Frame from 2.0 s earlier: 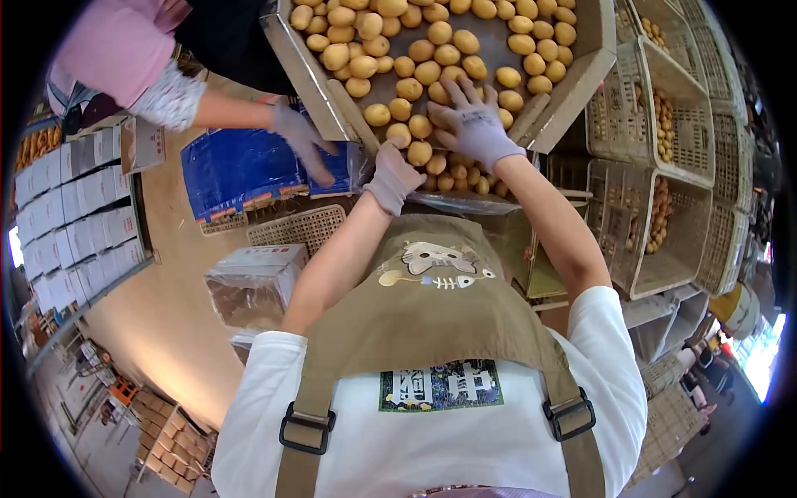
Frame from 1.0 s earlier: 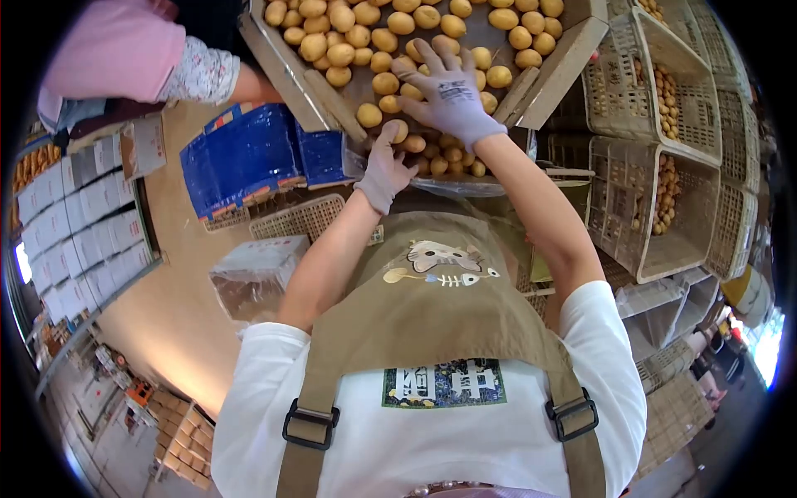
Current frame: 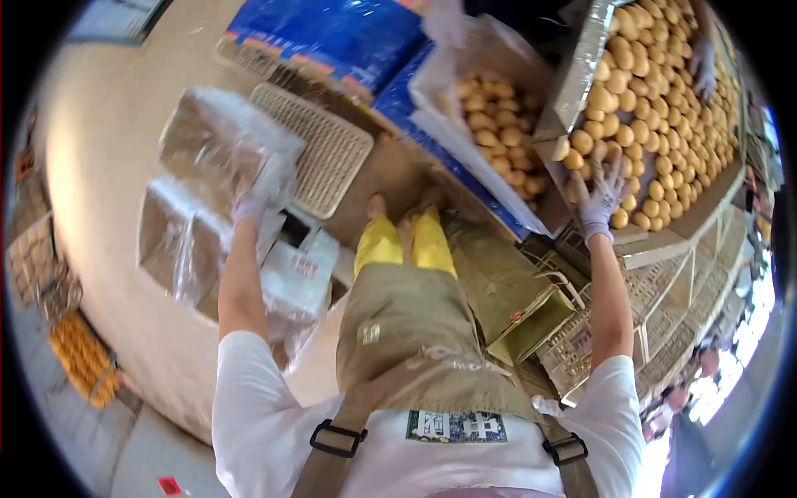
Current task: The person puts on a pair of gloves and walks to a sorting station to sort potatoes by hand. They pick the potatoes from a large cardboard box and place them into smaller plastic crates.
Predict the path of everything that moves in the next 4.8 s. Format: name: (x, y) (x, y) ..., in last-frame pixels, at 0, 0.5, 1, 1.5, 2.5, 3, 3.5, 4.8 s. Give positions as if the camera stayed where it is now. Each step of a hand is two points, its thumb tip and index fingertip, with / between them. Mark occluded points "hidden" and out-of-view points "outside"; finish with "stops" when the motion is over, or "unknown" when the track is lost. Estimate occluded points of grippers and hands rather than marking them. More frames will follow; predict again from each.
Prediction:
white cardboard box with plastic liner: (230, 152) (305, 146) (445, 150) (514, 214) (517, 225) stops
left hand: (267, 195)/(246, 180) (271, 145)/(267, 153) (523, 243)/(517, 236) (501, 258)/(498, 222) (579, 203)/(578, 207) (574, 144)/(585, 171) (568, 153)/(572, 172) (566, 153)/(577, 181)
right hand: (576, 173)/(596, 147) (575, 173)/(596, 146) (577, 174)/(597, 148) (584, 176)/(605, 149) (585, 239)/(594, 222) (594, 219)/(598, 208) (601, 214)/(608, 202) (656, 211)/(659, 196)

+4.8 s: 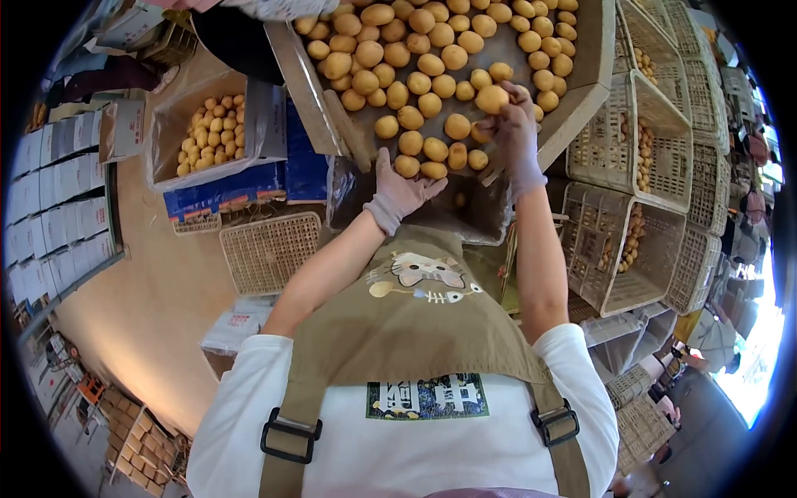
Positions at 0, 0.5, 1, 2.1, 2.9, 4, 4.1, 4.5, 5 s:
yellow potato: (492, 100) (513, 128) (508, 135) (515, 109) hidden hidden hidden hidden hidden
left hand: (382, 146)/(424, 147) (385, 144)/(427, 149) (381, 144)/(429, 149) (378, 139)/(421, 138) (375, 147)/(417, 136) (365, 141)/(406, 145) (366, 139)/(411, 139) (375, 139)/(416, 132) (388, 162)/(397, 154)
right hand: (503, 106)/(502, 84) (537, 127)/(508, 120) (532, 126)/(511, 118) (515, 128)/(513, 111) (579, 122)/(591, 99) (422, 99)/(417, 85) (424, 113)/(421, 98) (550, 236)/(560, 218) (454, 145)/(459, 112)

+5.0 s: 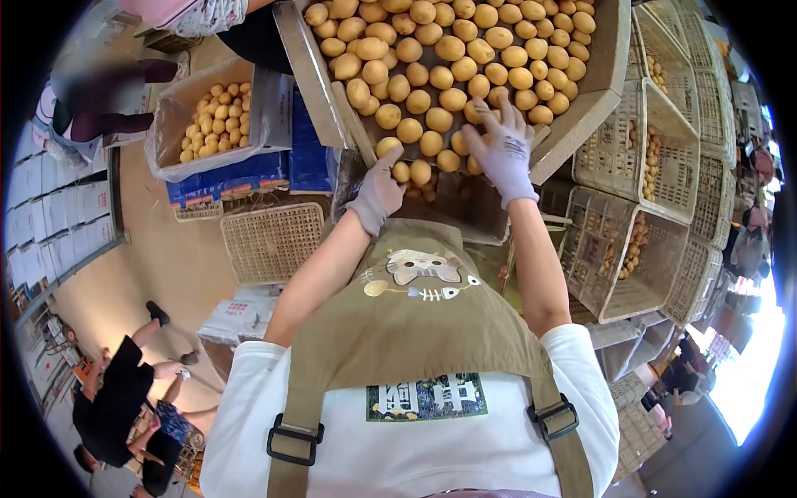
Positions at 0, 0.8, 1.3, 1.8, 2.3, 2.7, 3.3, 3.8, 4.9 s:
yellow potato: hidden hidden hidden hidden (448, 121) (555, 242) hidden hidden hidden
left hand: (395, 157)/(403, 149) (377, 134)/(413, 131) (396, 142)/(411, 140) (391, 139)/(406, 138) (378, 136)/(410, 136) (378, 138)/(410, 139) (390, 146)/(403, 147) (394, 154)/(404, 146) (377, 131)/(407, 137)
right hand: (462, 144)/(468, 111) (447, 177)/(438, 140) (459, 136)/(464, 112) (464, 136)/(468, 121) (449, 127)/(441, 106) (543, 246)/(553, 226) (415, 140)/(408, 120) (454, 159)/(448, 121) (434, 145)/(425, 110)

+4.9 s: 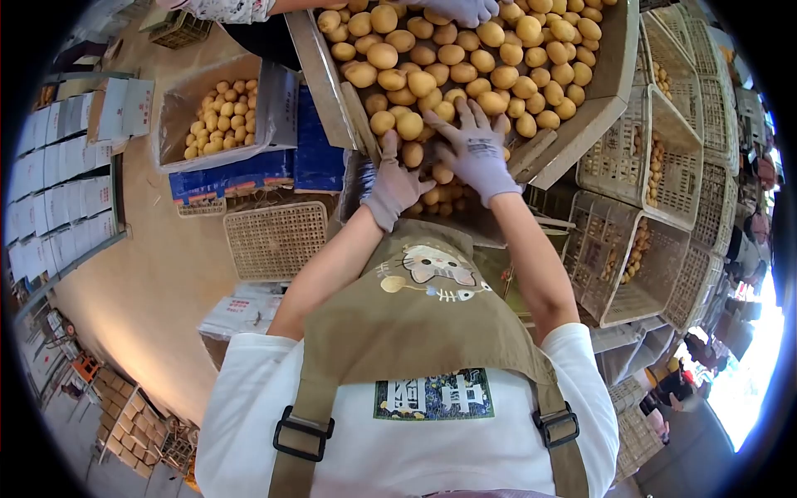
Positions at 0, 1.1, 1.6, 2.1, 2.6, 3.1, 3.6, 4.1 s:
yellow potato: hidden hidden hidden (380, 111) (498, 194) hidden hidden hidden
left hand: (385, 132)/(414, 139) (406, 148)/(427, 145) (380, 138)/(423, 138) (430, 165)/(428, 141) (432, 168)/(429, 138) (386, 143)/(427, 144) stops
right hand: (442, 147)/(434, 112) (547, 211)/(560, 188) (446, 109)/(474, 97) (384, 134)/(379, 111) (492, 204)/(506, 181) (453, 93)/(458, 71) (508, 108)/(522, 74) (524, 111)/(531, 89)

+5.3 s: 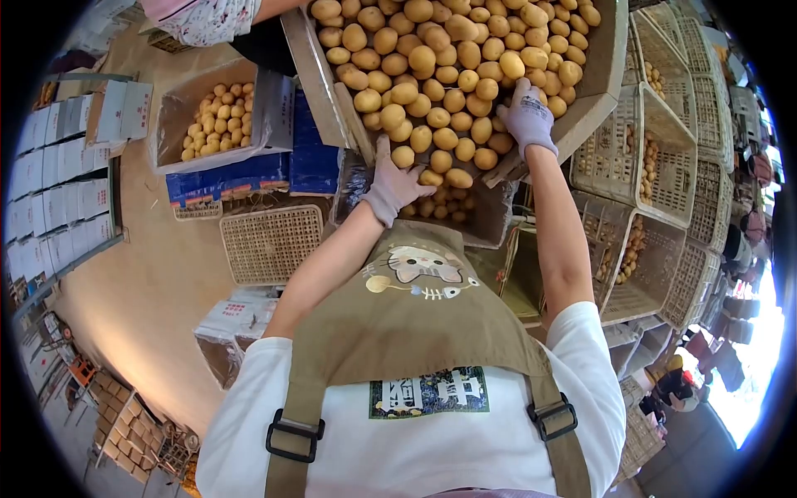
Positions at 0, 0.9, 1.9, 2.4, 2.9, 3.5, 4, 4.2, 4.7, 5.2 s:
yellow potato: hidden hidden hidden hidden hidden hidden (483, 141) (544, 240) hidden hidden
left hand: (384, 134)/(415, 137) (385, 133)/(420, 130) (395, 158)/(405, 150) (392, 148)/(410, 139) (379, 138)/(401, 142) (380, 136)/(411, 132) (383, 136)/(420, 132) (384, 138)/(418, 135) (397, 154)/(403, 147) (389, 145)/(413, 143)
right hand: (501, 106)/(520, 90) (517, 199)/(524, 177) (447, 152)/(451, 135) (448, 145)/(453, 138) (457, 135)/(458, 120) (446, 161)/(439, 125) (476, 154)/(485, 133) (547, 242)/(557, 224) (477, 135)/(481, 126) (465, 148)/(472, 111)

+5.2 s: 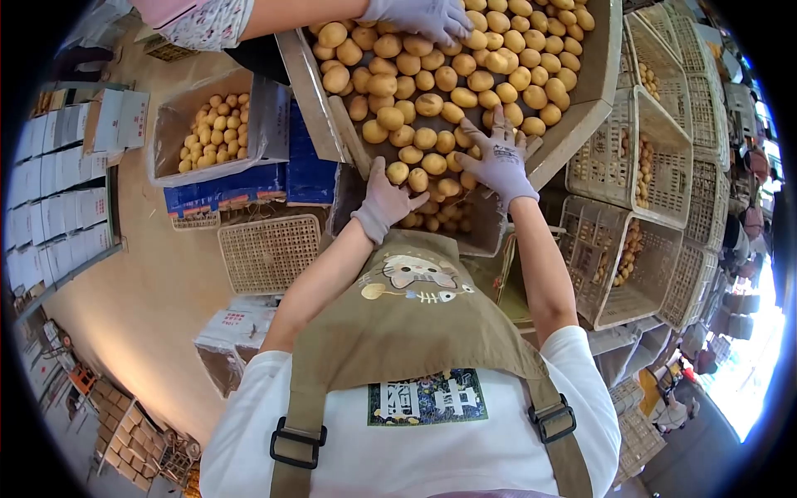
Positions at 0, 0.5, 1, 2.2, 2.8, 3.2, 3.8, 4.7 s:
left hand: (384, 157)/(408, 155) (374, 152)/(402, 149) (386, 153)/(412, 152) (399, 173)/(402, 161) (367, 148)/(400, 150) (380, 148)/(412, 148) (370, 145)/(400, 151) (372, 148)/(405, 149)
right hand: (459, 159)/(466, 122) (442, 166)/(451, 142) (407, 132)/(402, 116) (458, 169)/(462, 143) (395, 125)/(408, 107) (508, 157)/(518, 129) (453, 132)/(453, 115) (421, 147)/(411, 123)

